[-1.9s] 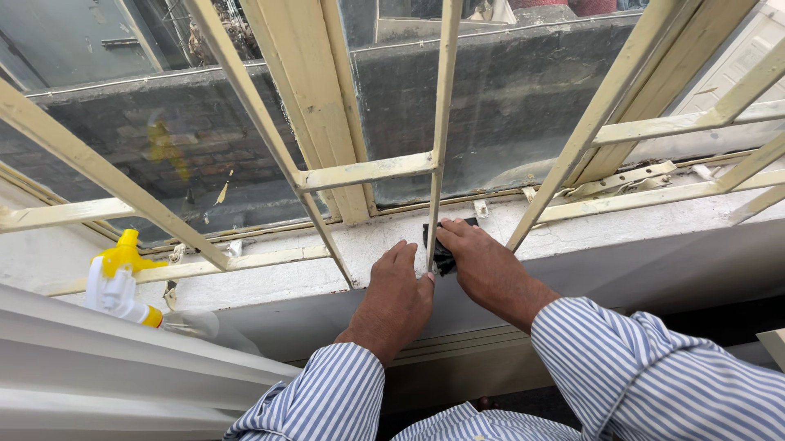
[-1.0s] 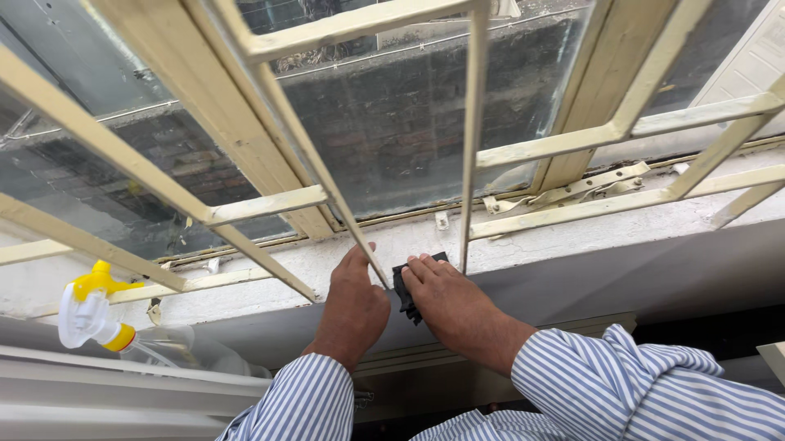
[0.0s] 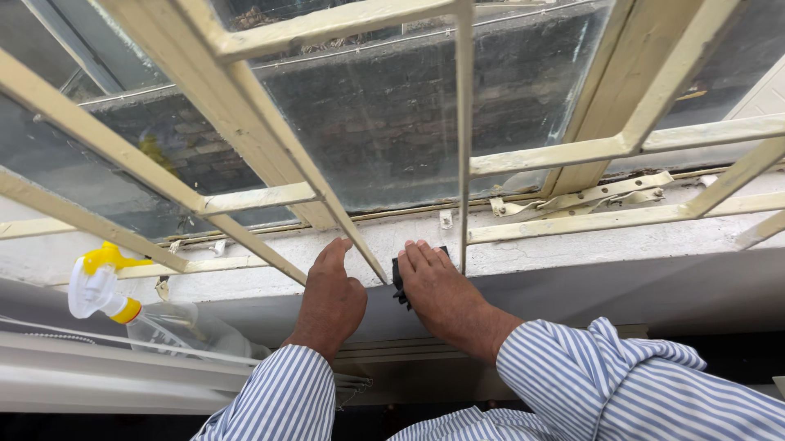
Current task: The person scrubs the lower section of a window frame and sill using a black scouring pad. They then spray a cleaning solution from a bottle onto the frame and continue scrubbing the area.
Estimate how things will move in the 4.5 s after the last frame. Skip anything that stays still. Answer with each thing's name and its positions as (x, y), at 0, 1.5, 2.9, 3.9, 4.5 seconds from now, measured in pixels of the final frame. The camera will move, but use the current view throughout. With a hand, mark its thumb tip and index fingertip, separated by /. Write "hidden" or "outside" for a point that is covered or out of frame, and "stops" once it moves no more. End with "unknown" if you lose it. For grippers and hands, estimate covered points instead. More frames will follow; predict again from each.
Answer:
black scouring pad: (417, 274) (413, 272) (408, 262) (402, 266) (401, 258)
left hand: (345, 279)/(346, 243) (332, 266)/(340, 236) (331, 269)/(337, 236) (330, 271)/(338, 238) (345, 281)/(348, 250)
right hand: (423, 287)/(405, 250) (435, 288)/(403, 250) (424, 272)/(393, 240) (420, 278)/(386, 251) (415, 269)/(384, 245)

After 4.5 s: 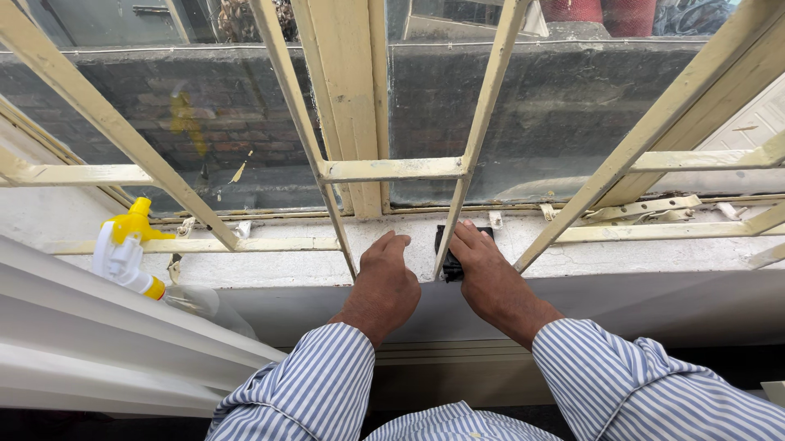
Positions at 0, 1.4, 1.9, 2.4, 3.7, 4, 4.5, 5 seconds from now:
black scouring pad: (460, 252) (460, 249) (471, 263) (468, 273) (464, 264) (462, 264) (471, 283) (468, 261)
left hand: (401, 272)/(402, 241) (408, 279)/(405, 250) (406, 280)/(405, 249) (420, 283)/(403, 252) (428, 280)/(409, 251) (428, 280)/(410, 251) (432, 279)/(414, 251) (437, 282)/(416, 255)
right hand: (474, 264)/(442, 238) (475, 261)/(439, 233) (488, 275)/(456, 242) (485, 299)/(452, 256) (465, 288)/(448, 249) (465, 286)/(444, 249) (489, 307)/(451, 264) (484, 276)/(450, 244)

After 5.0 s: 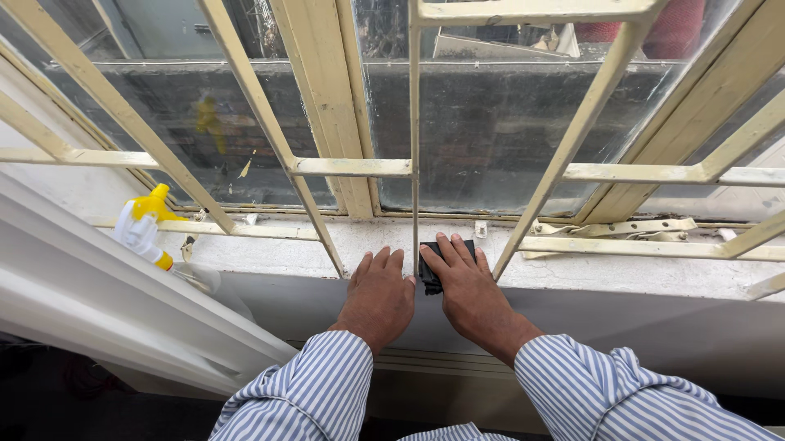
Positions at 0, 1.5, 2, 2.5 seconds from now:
black scouring pad: (443, 265) (432, 272) (434, 296) (437, 265)
left hand: (409, 281)/(395, 255) (394, 276)/(393, 246) stops
right hand: (456, 280)/(428, 247) (443, 294)/(420, 252) (449, 324)/(422, 273) (446, 286)/(425, 243)

